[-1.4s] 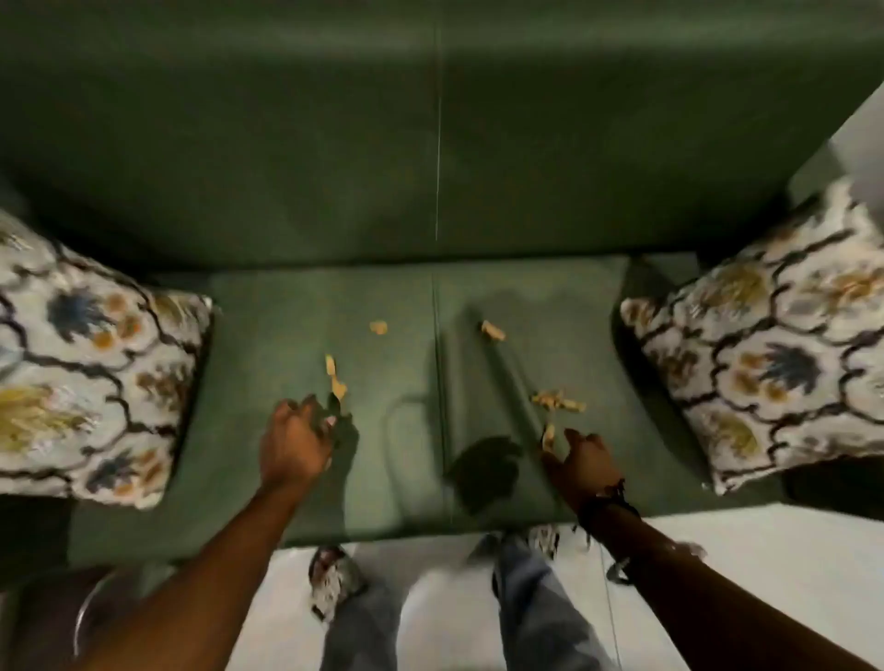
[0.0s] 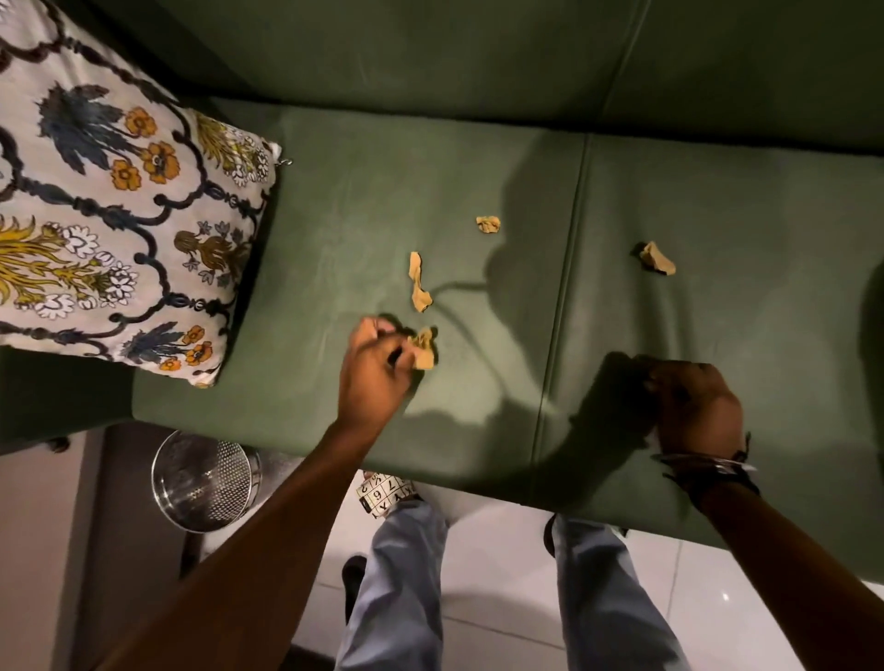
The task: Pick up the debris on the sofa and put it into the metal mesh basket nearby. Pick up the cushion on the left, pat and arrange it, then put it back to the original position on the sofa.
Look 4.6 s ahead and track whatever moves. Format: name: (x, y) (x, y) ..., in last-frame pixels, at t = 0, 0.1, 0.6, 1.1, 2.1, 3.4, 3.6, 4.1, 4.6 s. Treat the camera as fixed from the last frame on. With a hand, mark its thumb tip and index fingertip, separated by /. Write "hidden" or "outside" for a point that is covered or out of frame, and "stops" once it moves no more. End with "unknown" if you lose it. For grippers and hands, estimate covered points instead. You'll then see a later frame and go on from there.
bunch of tan debris scraps: (421, 343) (432, 303) (311, 391) (170, 478) hidden hidden hidden hidden hidden
bunch of tan debris scraps: (649, 383) (623, 369) (412, 413) (179, 477) hidden hidden hidden hidden hidden
small crumpled tan scrap: (488, 224) (488, 224) (488, 224) (471, 244) (435, 287) hidden hidden hidden hidden
oblong tan scrap: (658, 259) (658, 259) (658, 259) (626, 270) (561, 292) hidden hidden hidden hidden
floral patterned cushion: (104, 208) (104, 208) (104, 208) (104, 208) (104, 208) (116, 172) (210, 34) (260, 18) hidden
left hand: (413, 355)/(409, 351) (422, 312)/(418, 313) (306, 408)/(310, 405) (158, 512)/(160, 505) (425, 287)/(429, 293) (17, 270)/(8, 244) (29, 143)/outside (242, 98)/(170, 93) outside
right hand: (659, 390)/(654, 373) (629, 374)/(632, 360) (414, 424)/(411, 407) (193, 475)/(209, 466) (563, 290)/(563, 294) (97, 115)/(130, 75) (202, 94)/(272, 37) (420, 140)/(519, 101) outside

